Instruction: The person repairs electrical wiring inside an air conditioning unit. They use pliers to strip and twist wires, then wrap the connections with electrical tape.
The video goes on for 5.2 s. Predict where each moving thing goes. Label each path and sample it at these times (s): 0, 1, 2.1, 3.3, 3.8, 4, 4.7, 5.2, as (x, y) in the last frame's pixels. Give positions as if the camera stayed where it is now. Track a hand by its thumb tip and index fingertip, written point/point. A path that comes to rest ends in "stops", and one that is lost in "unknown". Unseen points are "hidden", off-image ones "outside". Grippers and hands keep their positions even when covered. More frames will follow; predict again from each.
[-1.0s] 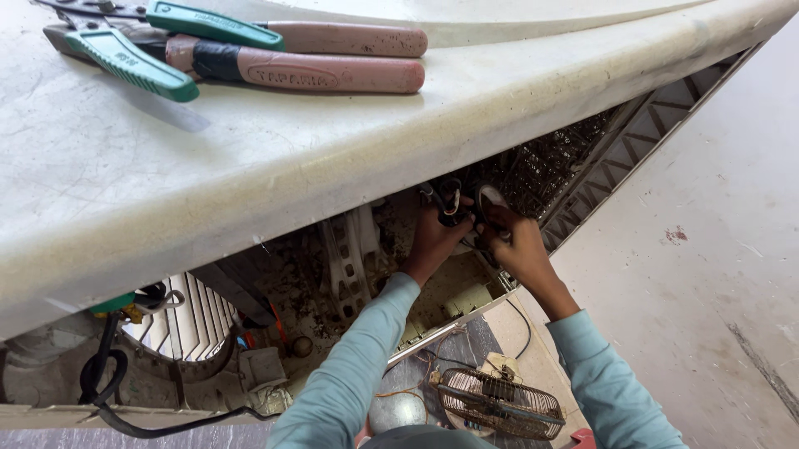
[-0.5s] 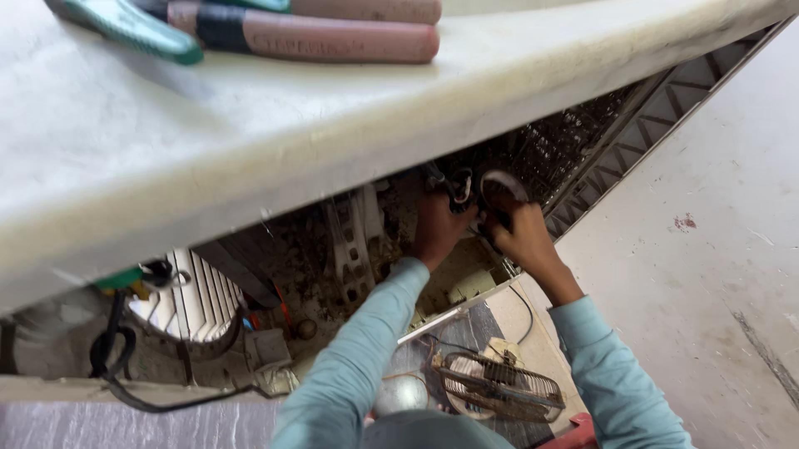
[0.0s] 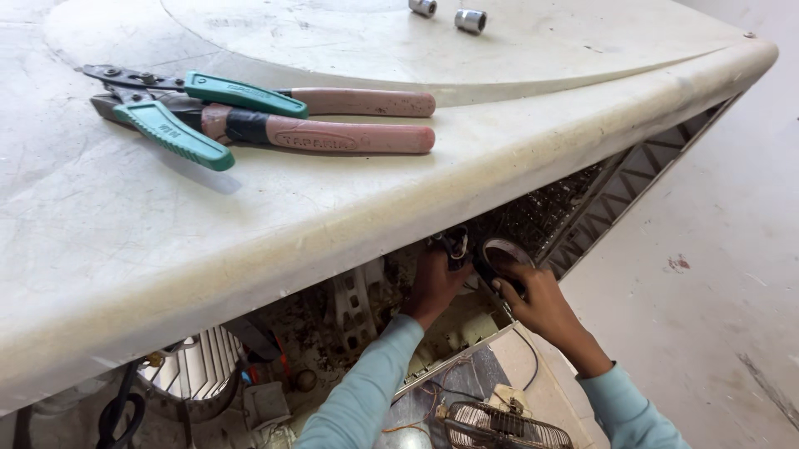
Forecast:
roll of black electrical tape: (504, 264) (484, 230) (476, 252) (475, 275) (472, 279) (471, 277) (467, 281) (476, 309)
left hand: (471, 263)/(464, 248) (460, 263)/(447, 226) (466, 259)/(465, 246) (469, 262)/(466, 231) (465, 256)/(464, 236) (467, 254)/(464, 236) (458, 266)/(448, 254) (458, 262)/(450, 250)
right hand: (497, 281)/(498, 267) (484, 264)/(484, 242) (472, 278)/(479, 247) (473, 253)/(469, 252) (468, 255)/(466, 248) (470, 255)/(466, 244) (462, 283)/(458, 277) (468, 299)/(462, 304)

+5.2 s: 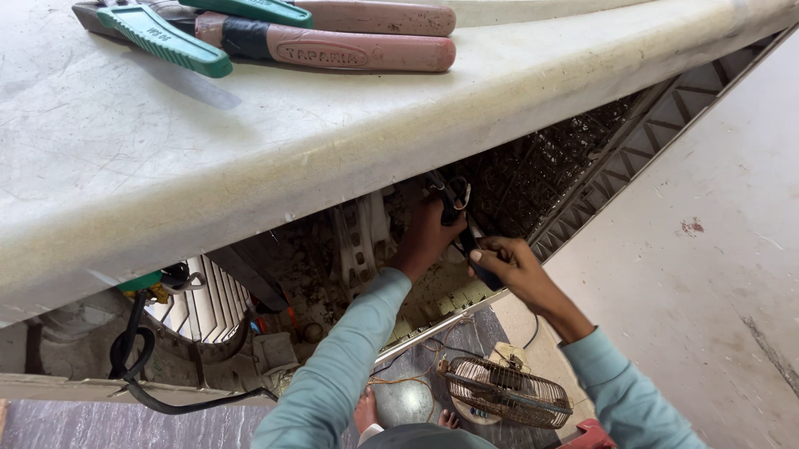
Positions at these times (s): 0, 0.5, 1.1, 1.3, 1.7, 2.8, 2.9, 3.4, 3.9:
roll of black electrical tape: (483, 264) (493, 224) (491, 177) (483, 192) (477, 195) (493, 229) (495, 230) (505, 236) (488, 245)
bundle of black and white wires: (454, 198) (445, 201) (454, 199) (454, 197) (447, 196) (469, 189) (473, 187) (480, 199) (464, 199)
left hand: (466, 217)/(459, 205) (460, 222)/(464, 196) (476, 230)/(453, 175) (481, 230)/(447, 177) (460, 224)/(434, 183) (461, 220)/(457, 200) (468, 217)/(465, 199) (482, 212)/(474, 184) (473, 212)/(460, 189)
right hand: (475, 254)/(469, 260) (501, 173)/(481, 184) (527, 152)/(489, 146) (502, 155)/(481, 150) (460, 203)/(458, 193) (483, 206)/(475, 206) (486, 204)/(478, 206) (497, 220)/(492, 210) (485, 223)/(480, 238)

